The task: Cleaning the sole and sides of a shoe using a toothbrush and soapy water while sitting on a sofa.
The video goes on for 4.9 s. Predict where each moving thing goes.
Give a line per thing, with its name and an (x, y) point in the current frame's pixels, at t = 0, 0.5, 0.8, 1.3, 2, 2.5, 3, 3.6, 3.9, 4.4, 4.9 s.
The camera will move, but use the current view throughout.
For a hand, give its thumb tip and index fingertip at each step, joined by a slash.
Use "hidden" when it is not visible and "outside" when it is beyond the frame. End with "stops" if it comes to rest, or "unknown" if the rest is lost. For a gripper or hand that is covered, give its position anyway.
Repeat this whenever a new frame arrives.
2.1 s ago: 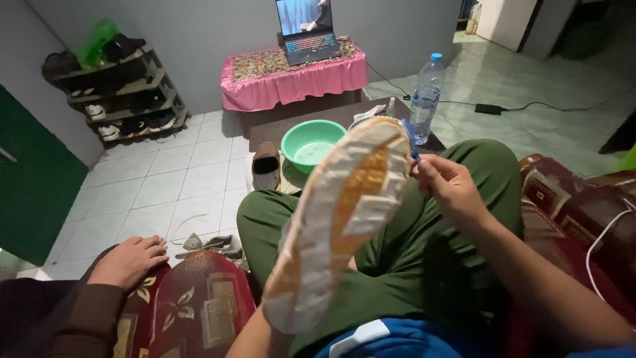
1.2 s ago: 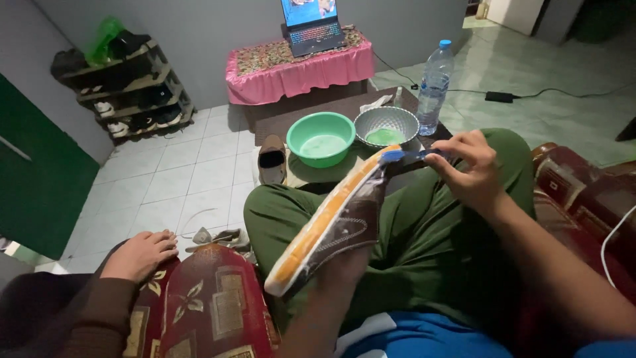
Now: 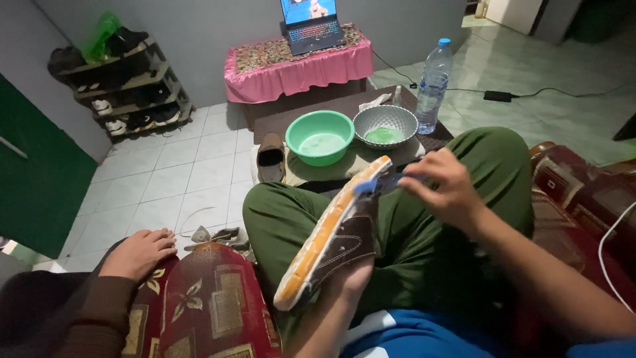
brown shoe with orange and white sole: (334, 237) (343, 245) (337, 246) (341, 231) (353, 225) (357, 203) (352, 205) (335, 205) (328, 208) (325, 207) (351, 217)
blue toothbrush: (386, 182) (363, 235) (368, 221) (401, 215) (417, 230) (426, 222) (398, 218) (393, 218) (389, 210) (414, 182) (385, 199)
left hand: (155, 257)/(176, 249) (155, 257)/(175, 249) (155, 255)/(175, 249) (153, 254)/(174, 247) (154, 255)/(174, 248) (305, 231)/(309, 215) (335, 204)/(344, 194) (330, 213)/(321, 185) (328, 223)/(313, 201) (316, 207)/(304, 195) (358, 222)/(337, 193)
right hand: (403, 183)/(405, 175) (378, 232)/(389, 213) (390, 220)/(395, 200) (422, 208)/(414, 185) (426, 210)/(423, 196) (427, 206)/(435, 184) (411, 215)/(418, 187) (405, 221)/(412, 196) (402, 224)/(407, 195) (437, 181)/(436, 170) (407, 197)/(408, 193)

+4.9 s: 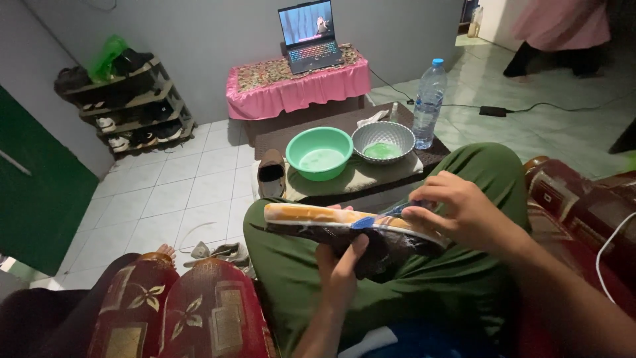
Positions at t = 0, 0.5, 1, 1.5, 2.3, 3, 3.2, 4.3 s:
brown shoe with orange and white sole: (355, 234) (356, 234) (357, 234) (359, 236) (362, 236) (363, 235) (363, 235) (374, 239)
left hand: (362, 238)/(341, 209) (368, 243)/(343, 212) (373, 244)/(346, 212) (375, 244)/(346, 213) (376, 246)/(347, 212) (377, 245)/(349, 213) (377, 245)/(348, 212) (388, 249)/(363, 218)

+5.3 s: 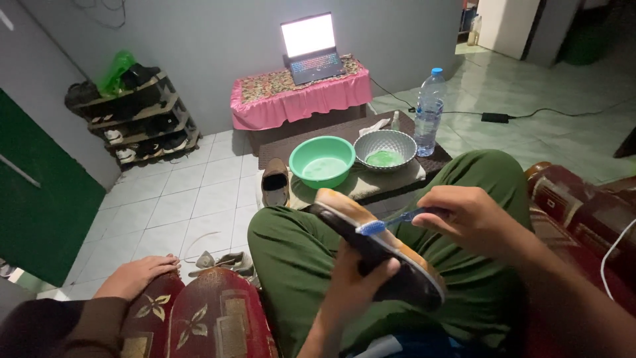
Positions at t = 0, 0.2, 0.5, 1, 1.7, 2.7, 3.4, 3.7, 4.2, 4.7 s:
brown shoe with orange and white sole: (378, 249) (383, 248) (375, 248) (374, 246) (365, 246) (371, 248) (372, 244) (371, 243) (308, 243) (315, 240)
blue toothbrush: (399, 219) (407, 213) (407, 219) (408, 229) (409, 230) (398, 244) (406, 222) (413, 218) (411, 216) (392, 216)
left hand: (393, 261)/(376, 231) (404, 269)/(397, 254) (393, 264)/(384, 238) (398, 265)/(388, 246) (392, 261)/(376, 246) (399, 265)/(390, 242) (397, 266)/(386, 236) (398, 267)/(392, 257) (329, 242)/(292, 218) (329, 240)/(297, 218)
right hand: (416, 226)/(420, 217) (420, 221)/(422, 217) (421, 227)/(423, 220) (422, 233)/(423, 224) (422, 233)/(425, 225) (413, 238)/(416, 232) (415, 225)/(421, 227) (420, 220)/(427, 224) (419, 219)/(441, 220) (407, 220)/(429, 224)

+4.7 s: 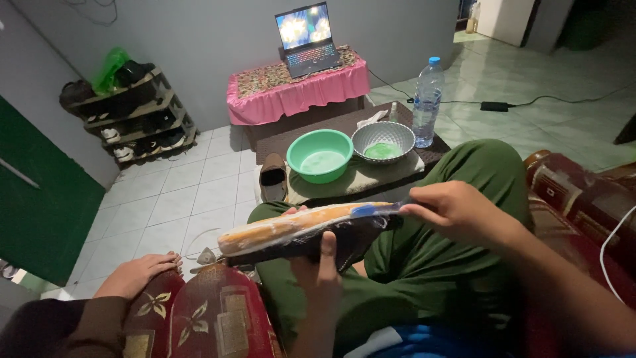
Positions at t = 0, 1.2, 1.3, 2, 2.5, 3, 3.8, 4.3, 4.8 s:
brown shoe with orange and white sole: (312, 235) (283, 225) (286, 225) (310, 229) (304, 223) (311, 226) (317, 226) (319, 230) (295, 223)
blue toothbrush: (390, 209) (406, 187) (406, 190) (400, 199) (398, 198) (386, 216) (398, 207) (402, 206) (421, 193)
left hand: (326, 235)/(294, 213) (267, 233)/(263, 215) (267, 233)/(267, 222) (295, 232)/(287, 223) (282, 230)/(283, 222) (303, 230)/(295, 219) (303, 230)/(296, 218) (308, 233)/(298, 212) (280, 228)/(282, 217)
right hand: (405, 212)/(427, 216) (418, 197)/(443, 208) (417, 198)/(434, 211) (417, 207)/(442, 221) (414, 206)/(439, 215) (407, 221)/(417, 223) (415, 211)/(440, 218) (416, 213)/(442, 223) (434, 200)/(462, 209)

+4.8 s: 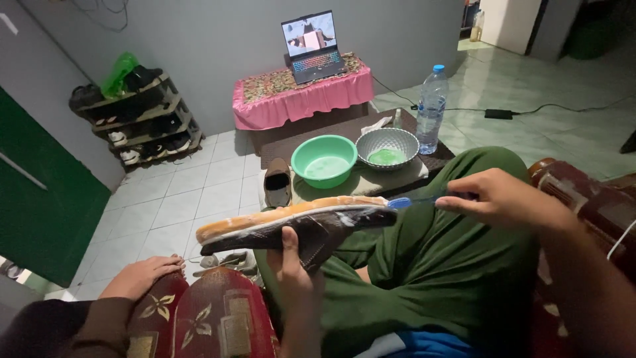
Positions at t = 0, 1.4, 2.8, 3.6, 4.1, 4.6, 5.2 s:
brown shoe with orange and white sole: (300, 228) (320, 230) (298, 228) (302, 225) (324, 234) (377, 249) (414, 263)
blue toothbrush: (425, 200) (417, 208) (423, 207) (425, 205) (410, 214) (399, 225) (402, 213)
left hand: (286, 232)/(287, 221) (303, 236)/(300, 225) (287, 232)/(283, 226) (273, 230)/(280, 219) (318, 235)/(309, 224) (375, 249)/(356, 220) (427, 277)/(407, 246)
right hand: (439, 207)/(467, 216) (427, 214)/(456, 221) (433, 211)/(465, 221) (432, 210)/(469, 206) (422, 218)/(455, 218) (411, 228)/(445, 230) (415, 219)/(444, 225)

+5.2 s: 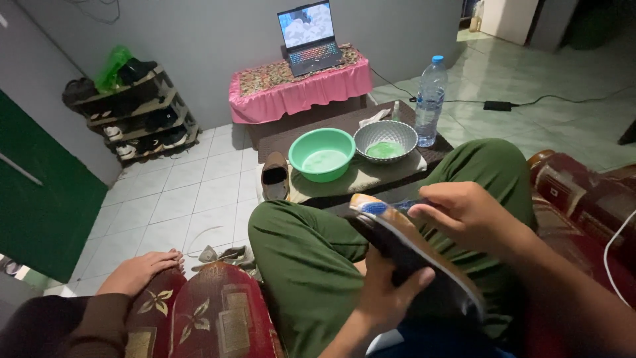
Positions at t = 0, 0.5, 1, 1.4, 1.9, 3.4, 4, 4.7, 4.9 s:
brown shoe with orange and white sole: (412, 257) (369, 233) (366, 229) (361, 231) (362, 234) (296, 241) (290, 242) (292, 236) (313, 237)
blue toothbrush: (400, 206) (409, 212) (412, 207) (408, 216) (405, 211) (396, 202) (387, 206) (383, 204) (369, 225)
left hand: (425, 270)/(405, 239) (390, 246)/(372, 222) (392, 249)/(389, 242) (383, 249)/(374, 232) (386, 251)/(377, 231) (324, 238)/(278, 218) (316, 238)/(271, 221) (318, 235)/(275, 219) (338, 236)/(291, 217)
right hand: (413, 213)/(443, 218) (428, 220)/(463, 220) (428, 212)/(461, 216) (424, 216)/(446, 221) (417, 215)/(441, 219) (410, 209)/(442, 219) (402, 215)/(429, 227) (398, 217)/(423, 231) (388, 237)/(398, 244)

